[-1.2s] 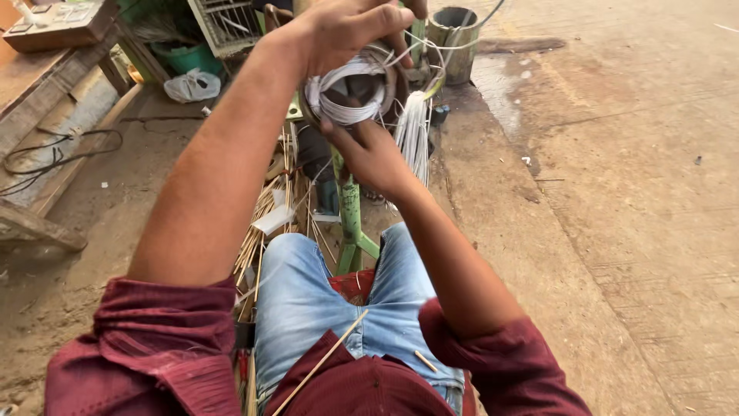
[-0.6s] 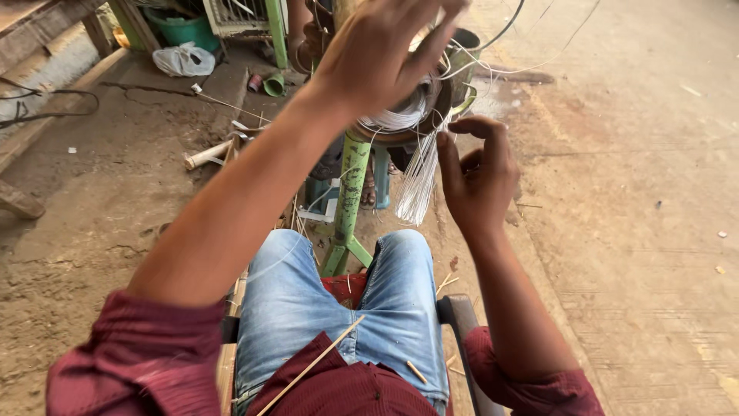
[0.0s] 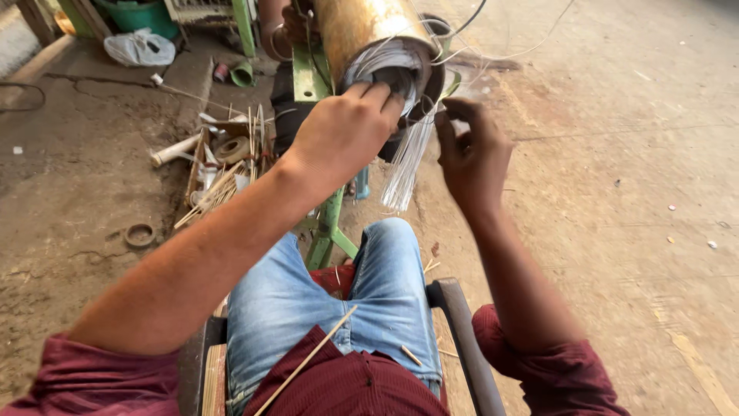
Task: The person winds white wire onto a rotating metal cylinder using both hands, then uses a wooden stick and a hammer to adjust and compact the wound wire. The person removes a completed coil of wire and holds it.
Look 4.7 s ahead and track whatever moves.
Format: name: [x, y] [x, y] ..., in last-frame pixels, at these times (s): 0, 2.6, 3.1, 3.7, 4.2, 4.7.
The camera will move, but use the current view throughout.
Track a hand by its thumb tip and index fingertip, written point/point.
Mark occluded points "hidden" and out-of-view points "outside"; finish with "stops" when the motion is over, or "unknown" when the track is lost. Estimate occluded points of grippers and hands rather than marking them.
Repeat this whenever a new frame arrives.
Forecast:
brass-coloured metal cylinder with white wire windings: [375, 46] [380, 40] [388, 38] [393, 49] [384, 39] [366, 37]
right hand: [438, 121]/[446, 105] [437, 125]/[442, 91] [378, 119]/[388, 81] [406, 130]/[402, 84] [411, 120]/[410, 108] [389, 134]/[389, 94]

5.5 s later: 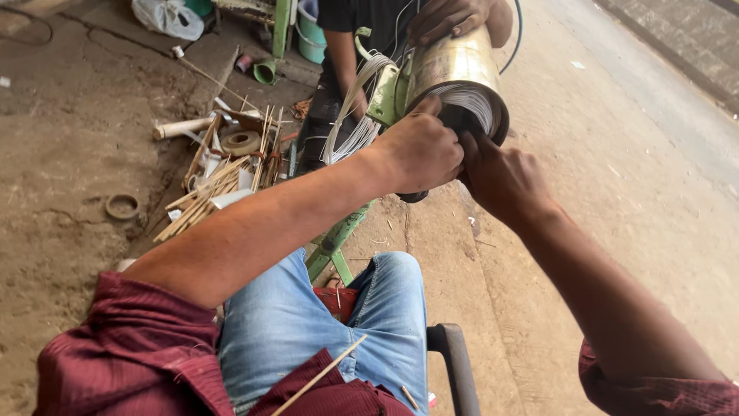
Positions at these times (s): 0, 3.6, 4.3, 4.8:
brass-coloured metal cylinder with white wire windings: [454, 79] [450, 117] [457, 119] [456, 97]
left hand: [457, 163]/[436, 166] [508, 87]/[503, 84] [501, 114]/[507, 97] [406, 175]/[432, 124]
right hand: [462, 161]/[470, 142] [409, 187]/[419, 161] [425, 159]/[445, 153] [431, 151]/[451, 129]

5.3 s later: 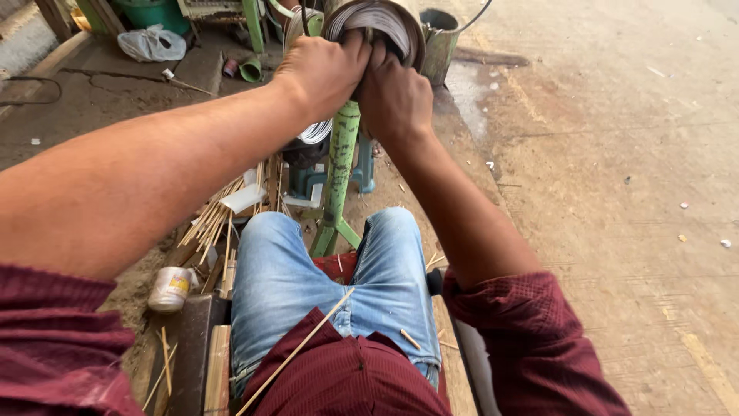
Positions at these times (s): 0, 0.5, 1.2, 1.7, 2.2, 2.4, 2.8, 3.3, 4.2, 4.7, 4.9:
brass-coloured metal cylinder with white wire windings: [373, 23] [380, 30] [376, 9] [377, 19] [376, 20] [382, 22] [397, 16] [334, 35] [392, 42] [387, 33] [378, 18]
left hand: [343, 74]/[358, 41] [353, 80]/[357, 59] [347, 119]/[370, 57] [351, 85]/[371, 52] [356, 90]/[374, 69] [354, 92]/[370, 63] outside [460, 198]/[466, 145] [383, 113]/[390, 82] [402, 114]/[410, 88] [405, 111]/[410, 89]
right hand: [367, 74]/[381, 42] [383, 81]/[382, 85] [372, 86]/[387, 61] [395, 77]/[391, 63] [369, 119]/[388, 67] [381, 109]/[396, 67] [413, 92]/[422, 65] [500, 58]/[502, 61] [419, 109]/[410, 78] [442, 94]/[419, 58] [427, 87]/[404, 69]

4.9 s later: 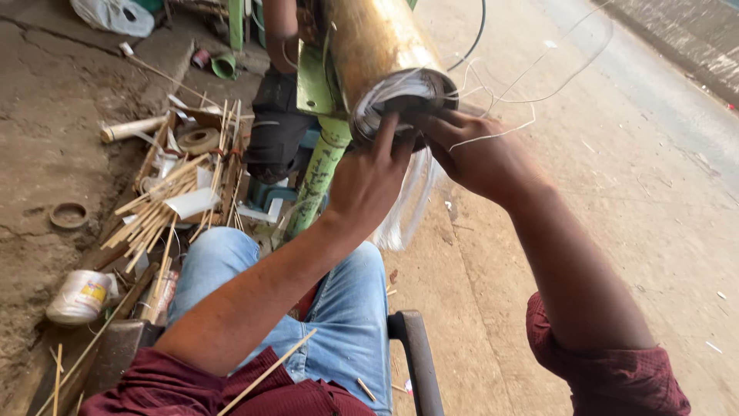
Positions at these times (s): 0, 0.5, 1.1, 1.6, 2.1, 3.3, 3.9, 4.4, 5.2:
brass-coloured metal cylinder with white wire windings: [387, 64] [382, 62] [385, 74] [389, 85] hidden [400, 93] hidden hidden [395, 70]
long thin wooden stick: [268, 372] [268, 372] [268, 372] [268, 372] [268, 372] [527, 359] outside [680, 378] [521, 285]
left hand: [395, 156]/[403, 136] [397, 139]/[399, 125] [368, 136]/[369, 131] [372, 152]/[372, 131] [310, 237]/[320, 217] [383, 253]/[389, 204] [362, 162]/[363, 139] unknown
right hand: [424, 140]/[406, 119] [431, 117]/[425, 117] [397, 129]/[396, 119] [407, 150]/[395, 130] [419, 238]/[431, 222] [465, 308]/[471, 304] [599, 386]/[594, 362] [564, 350]/[591, 355] [491, 247]/[503, 252]

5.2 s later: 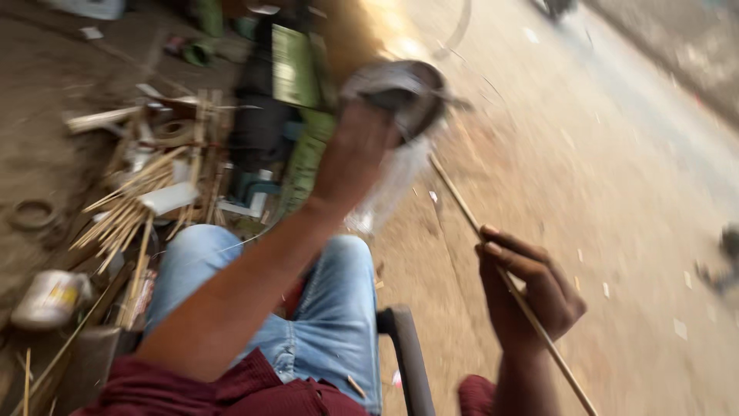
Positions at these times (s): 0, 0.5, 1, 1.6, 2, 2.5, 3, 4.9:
brass-coloured metal cylinder with white wire windings: [381, 64] [368, 47] [369, 51] [369, 44] [367, 44] [372, 48] [372, 45] hidden
long thin wooden stick: [512, 287] [467, 177] [463, 167] [475, 172] [464, 174] [474, 182] [485, 170] [438, 186]
left hand: [380, 142]/[385, 117] [401, 130]/[395, 109] [401, 130]/[414, 92] [404, 132]/[395, 101] [402, 132]/[394, 104] [401, 136]/[394, 107] [410, 122]/[403, 108] [389, 133]/[396, 115]
right hand: [479, 244]/[491, 250] [430, 127]/[430, 117] [434, 122]/[434, 112] [438, 121]/[442, 114] [444, 130]/[448, 123] [445, 136]/[448, 131] [440, 125]/[441, 116] [424, 125]/[420, 122]

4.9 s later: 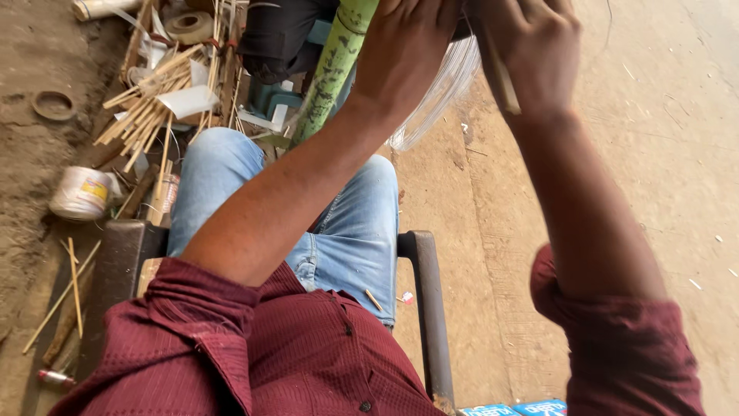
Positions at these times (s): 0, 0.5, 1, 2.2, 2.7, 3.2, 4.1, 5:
long thin wooden stick: [501, 72] [505, 84] hidden hidden hidden hidden [490, 79] [493, 57]
red-tipped mallet hammer: [55, 378] [55, 378] [55, 378] [55, 378] [79, 350] [7, 288] [499, 168] [527, 190]
right hand: outside [484, 34]/[490, 50] [490, 30]/[489, 32] [437, 234]/[441, 228] [426, 237]/[436, 223] [336, 222]/[341, 190] [484, 204]/[473, 190] [488, 182]/[477, 171]

